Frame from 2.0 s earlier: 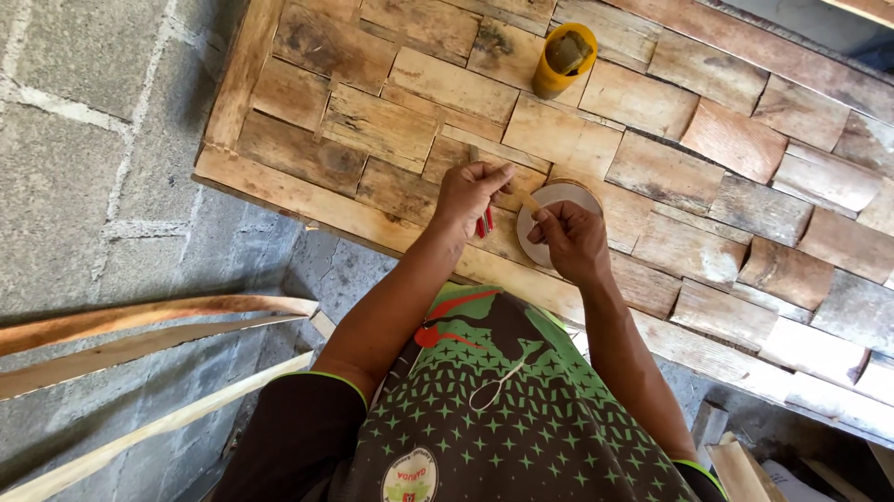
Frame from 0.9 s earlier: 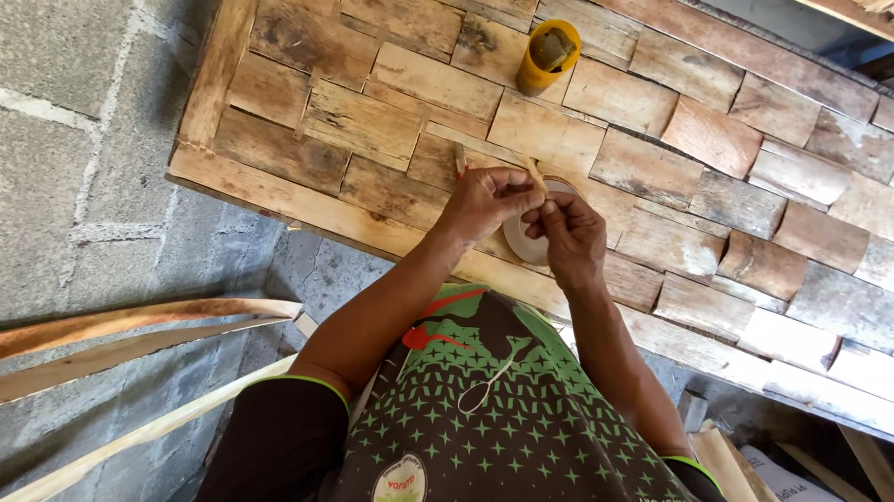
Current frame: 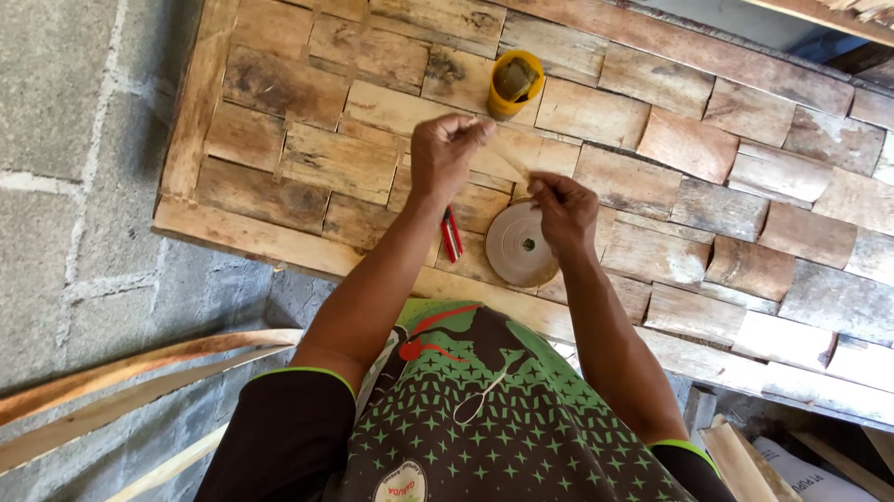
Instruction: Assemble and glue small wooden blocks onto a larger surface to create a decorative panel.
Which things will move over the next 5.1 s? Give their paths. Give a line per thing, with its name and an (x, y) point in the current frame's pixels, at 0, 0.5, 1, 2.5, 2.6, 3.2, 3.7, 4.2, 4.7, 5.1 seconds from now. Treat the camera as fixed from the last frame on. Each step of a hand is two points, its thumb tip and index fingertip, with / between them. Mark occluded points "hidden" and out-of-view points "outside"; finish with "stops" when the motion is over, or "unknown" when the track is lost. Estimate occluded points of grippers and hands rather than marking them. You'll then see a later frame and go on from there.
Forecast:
strip of brown paper tape: (511, 158) (510, 62) (507, 66) (503, 66) (492, 53) (524, 26) (491, 55) (525, 77) (532, 86) (534, 87)
left hand: (491, 123)/(488, 132) (467, 14)/(467, 33) (517, 72)/(495, 77) (517, 68)/(491, 71) (515, 68)/(490, 71) (480, 80)/(482, 67) (517, 67)/(487, 72) (459, 53)/(449, 46) (506, 107)/(507, 107) (523, 103)/(523, 88)
right hand: (534, 183)/(531, 178) (529, 72)/(549, 66) (522, 72)/(546, 61) (521, 76)/(541, 65) (522, 79)/(542, 66) (544, 37)/(568, 25) (525, 80)/(546, 64) (559, 64)/(580, 38) (547, 61)/(552, 43) (540, 71)/(539, 48)

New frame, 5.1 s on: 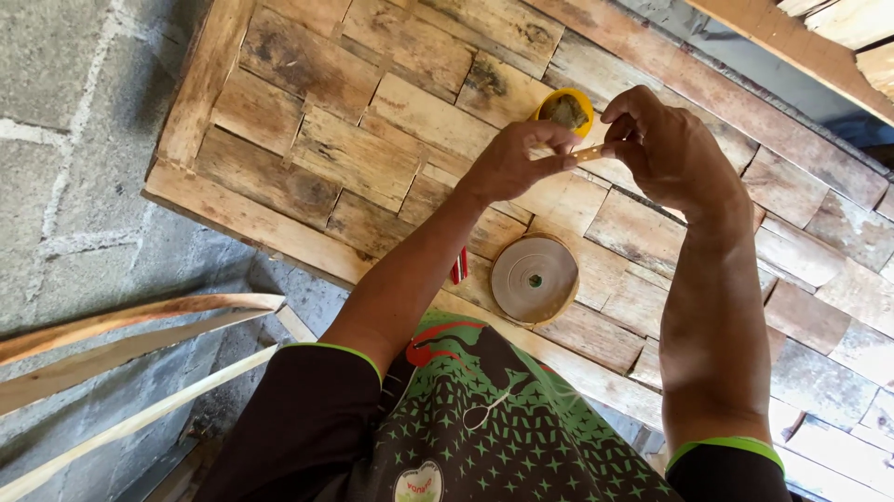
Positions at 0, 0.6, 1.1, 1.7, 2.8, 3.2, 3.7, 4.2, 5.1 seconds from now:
yellow cup with sponge: (564, 113) (564, 113) (555, 116) (558, 116) (554, 116) (554, 118) (576, 130) (702, 215) (660, 207)
strip of brown paper tape: (591, 153) (575, 132) (554, 117) (532, 155) (528, 150) (482, 182) (423, 221) (437, 235) (370, 277)
left hand: (574, 165)/(575, 144) (548, 150)/(543, 150) (539, 137)/(533, 151) (524, 173)/(521, 176) (520, 160)/(520, 166) (469, 196)/(468, 198) (411, 234)/(411, 237) (426, 247)/(424, 253) (363, 295)/(361, 300)
right hand: (605, 144)/(610, 119) (605, 115)/(603, 98) (540, 120)/(576, 102) (546, 111)/(569, 104) (544, 117)/(566, 98) (544, 114)/(580, 91) (551, 141)/(609, 103) (681, 214)/(752, 197) (648, 225)/(709, 201)

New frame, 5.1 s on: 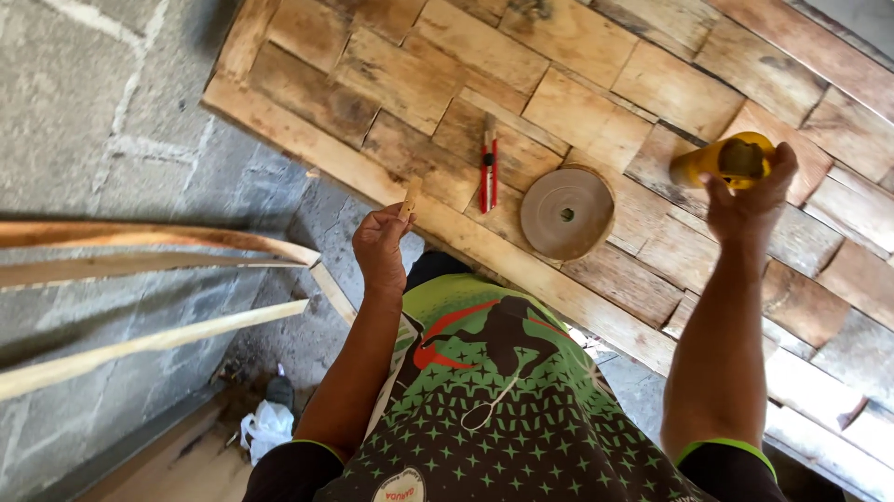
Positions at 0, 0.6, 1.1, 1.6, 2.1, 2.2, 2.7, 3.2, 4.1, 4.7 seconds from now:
yellow cup with sponge: (722, 162) (747, 148) stops
red utility knife: (489, 165) (489, 165) (489, 165) (489, 165) (489, 165) (489, 165) (489, 165) (489, 165) (489, 165) (475, 107)
strip of brown paper tape: (411, 198) (398, 200) (414, 181) (403, 183) (439, 137) (443, 126) (450, 115) (451, 115) (449, 112) (442, 121)
left hand: (401, 216)/(400, 220) (391, 208)/(390, 211) (404, 196)/(398, 203) (413, 196)/(393, 161) (438, 151)/(444, 151) (443, 137)/(444, 145) (448, 120)/(438, 133) (448, 123)/(437, 139) (441, 122)/(430, 135) (441, 125)/(431, 142)
right hand: (707, 180)/(781, 152) (538, 169)/(544, 158) (430, 158)/(438, 162) (413, 174)/(415, 169) (440, 118)/(444, 119) (444, 109)/(447, 109) (453, 100)/(458, 100) (457, 101)/(459, 102) (452, 102)/(468, 95) (488, 141)/(510, 123)

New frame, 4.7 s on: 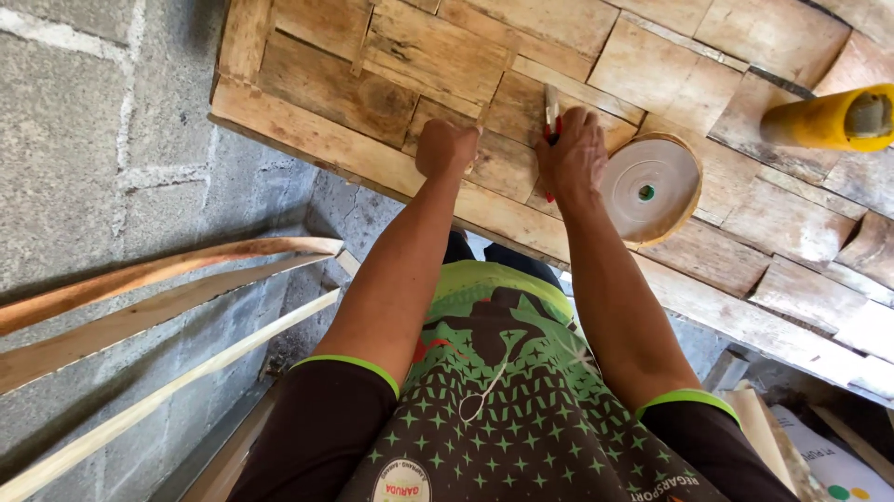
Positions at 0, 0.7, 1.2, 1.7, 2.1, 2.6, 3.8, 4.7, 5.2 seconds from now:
red utility knife: (552, 125) (524, 155) (524, 157) (521, 160) (522, 158) (515, 154) (562, 150) stops
strip of brown paper tape: (482, 121) (482, 135) (481, 137) (483, 139) (483, 134) (477, 138) (375, 196) (443, 205) (441, 196)
left hand: (481, 127)/(469, 146) (476, 137)/(472, 148) (475, 134)/(475, 144) (480, 135)/(480, 145) (478, 134)/(477, 143) (474, 132)/(473, 143) (369, 175)/(375, 179) (441, 213)/(443, 211) (437, 200)/(438, 201)
right hand: (538, 141)/(564, 121) (518, 170)/(528, 151) (516, 170)/(525, 154) (518, 170)/(525, 156) (517, 170)/(524, 157) (513, 166)/(521, 152) (510, 165)/(503, 121) (447, 206)/(449, 203) (445, 195)/(448, 192)

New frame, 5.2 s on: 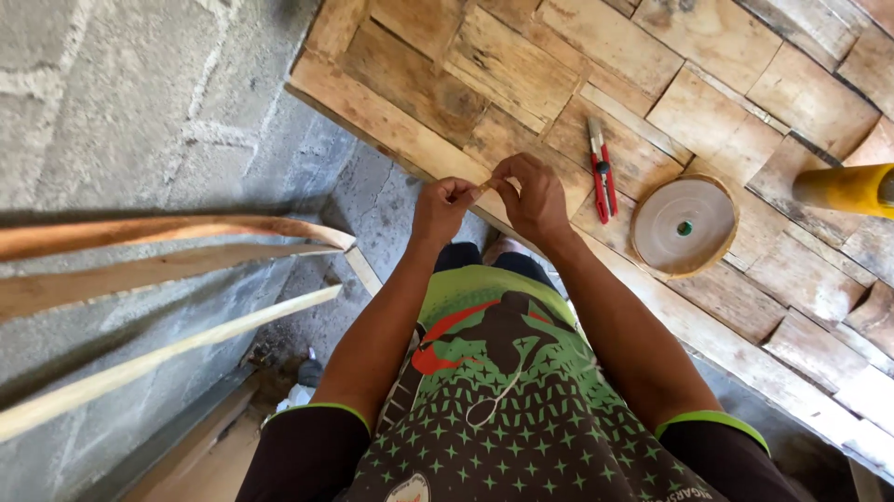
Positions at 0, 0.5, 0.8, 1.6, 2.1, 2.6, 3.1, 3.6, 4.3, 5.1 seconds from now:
strip of brown paper tape: (485, 185) (458, 150) (474, 125) (489, 102) (489, 107) (493, 103) (492, 101) (492, 98) (486, 100) (473, 103)
left hand: (476, 191)/(476, 193) (449, 161)/(443, 159) (466, 136)/(460, 136) (486, 111)/(481, 117) (485, 117)/(482, 120) (489, 103)/(472, 120) (484, 103)/(474, 112) (490, 100)/(475, 110) (488, 95)/(478, 120) (466, 105)/(465, 118)
right hand: (494, 182)/(498, 179) (503, 150)/(496, 100) (499, 148)/(492, 101) (516, 108)/(508, 92) (499, 89)/(504, 90) (499, 92)/(502, 92) (498, 95)/(503, 95) (496, 90)/(514, 83) (486, 92)/(511, 77) (504, 118)/(510, 91)

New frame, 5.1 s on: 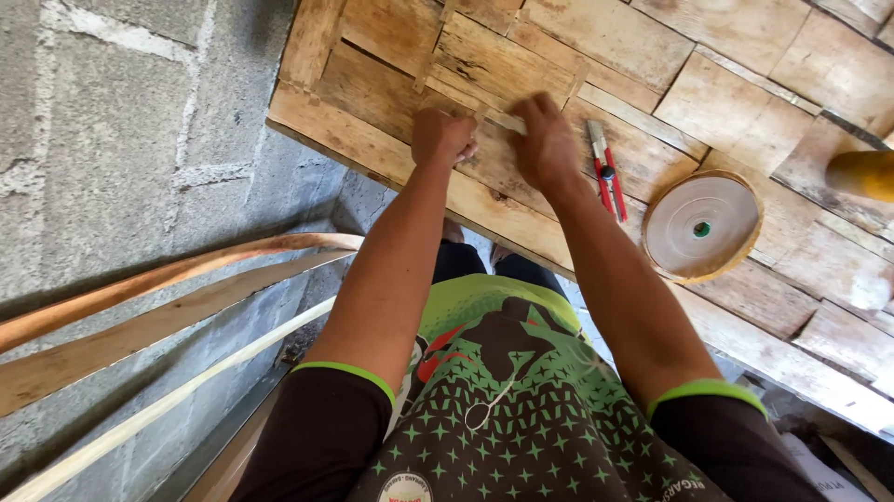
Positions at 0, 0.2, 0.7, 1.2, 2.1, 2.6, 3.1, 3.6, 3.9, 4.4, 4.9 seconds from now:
red utility knife: (606, 172) (606, 172) (600, 179) (498, 150) (493, 146) (565, 148) (581, 176) stops
strip of brown paper tape: (476, 120) (469, 117) (467, 121) (466, 124) (469, 123) (449, 123) (427, 142) (438, 140) (479, 173) (486, 209) (479, 199)
left hand: (469, 123)/(469, 137) (464, 120)/(463, 137) (463, 116)/(461, 123) (467, 109)/(469, 123) (471, 110)/(473, 121) (446, 101)/(451, 114) (437, 154)/(429, 136) (446, 154)/(439, 137) (463, 178)/(464, 179) (483, 210)/(486, 209) (458, 194)/(451, 181)
right hand: (510, 136)/(515, 109) (564, 173)/(587, 145) (595, 191)/(611, 179) (515, 173)/(522, 153) (512, 170)/(517, 158) (575, 165)/(583, 159) (504, 168)/(495, 131) (502, 178)/(485, 136) (503, 178)/(499, 168) (490, 207)/(492, 205) (493, 183)/(494, 184)

